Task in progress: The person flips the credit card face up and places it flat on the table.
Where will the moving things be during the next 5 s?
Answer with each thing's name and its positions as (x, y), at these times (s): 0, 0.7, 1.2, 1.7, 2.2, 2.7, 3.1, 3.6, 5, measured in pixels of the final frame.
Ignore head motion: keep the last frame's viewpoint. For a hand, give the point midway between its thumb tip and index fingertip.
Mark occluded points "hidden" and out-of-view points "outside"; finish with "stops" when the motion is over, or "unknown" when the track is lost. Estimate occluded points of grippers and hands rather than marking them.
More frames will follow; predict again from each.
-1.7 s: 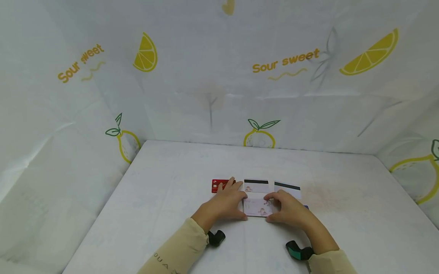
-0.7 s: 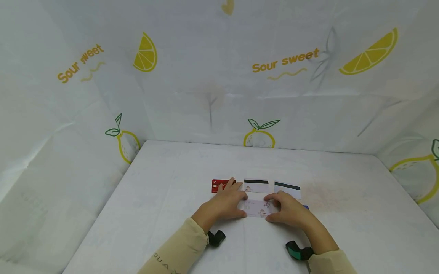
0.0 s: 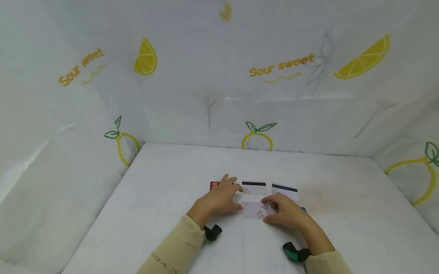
left hand: (248, 201) (251, 187) (251, 187) (251, 187) (251, 188) (250, 188) (251, 187) stops
right hand: (267, 213) (268, 200) (272, 184) (268, 188) (268, 190) (269, 190) (269, 189) (266, 188) (262, 185)

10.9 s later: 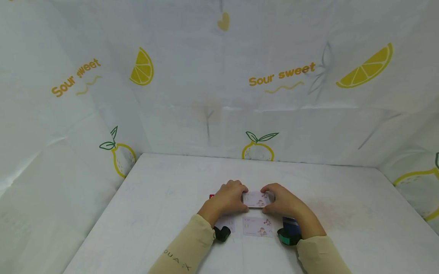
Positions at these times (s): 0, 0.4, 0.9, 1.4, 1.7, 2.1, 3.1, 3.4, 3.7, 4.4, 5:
white card with blue illustration: (282, 200) (282, 200) (282, 200) (282, 200) (282, 200) (282, 200) (282, 200) (282, 200) (282, 200) (282, 200) (299, 203)
left hand: (253, 202) (253, 203) (253, 205) (253, 205) (253, 205) (253, 205) (253, 205) (253, 205) (254, 205) (264, 205) (288, 204)
right hand: (267, 203) (267, 205) (266, 206) (266, 206) (266, 206) (266, 206) (270, 199) (287, 202) (296, 205) stops

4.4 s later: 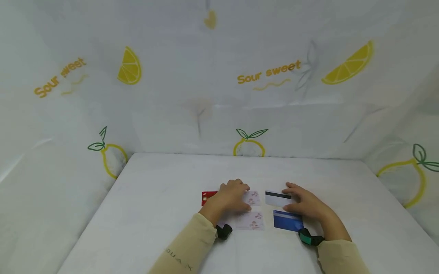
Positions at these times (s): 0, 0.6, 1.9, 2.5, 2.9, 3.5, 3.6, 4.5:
left hand: (255, 200) (278, 199) (276, 199) (275, 199) (275, 201) (278, 198) stops

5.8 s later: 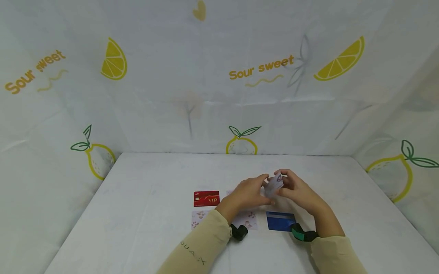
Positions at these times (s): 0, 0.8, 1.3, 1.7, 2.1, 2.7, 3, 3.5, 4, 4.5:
white card with blue illustration: (273, 186) (276, 191) (275, 194) stops
left hand: (278, 190) (274, 194) (272, 197) (271, 201) (271, 202) (276, 204) (277, 206) (277, 214) (277, 220) (278, 223)
right hand: (281, 183) (286, 192) (286, 196) (285, 196) (286, 198) (285, 197) (289, 195) (294, 214) (294, 222) (295, 222)

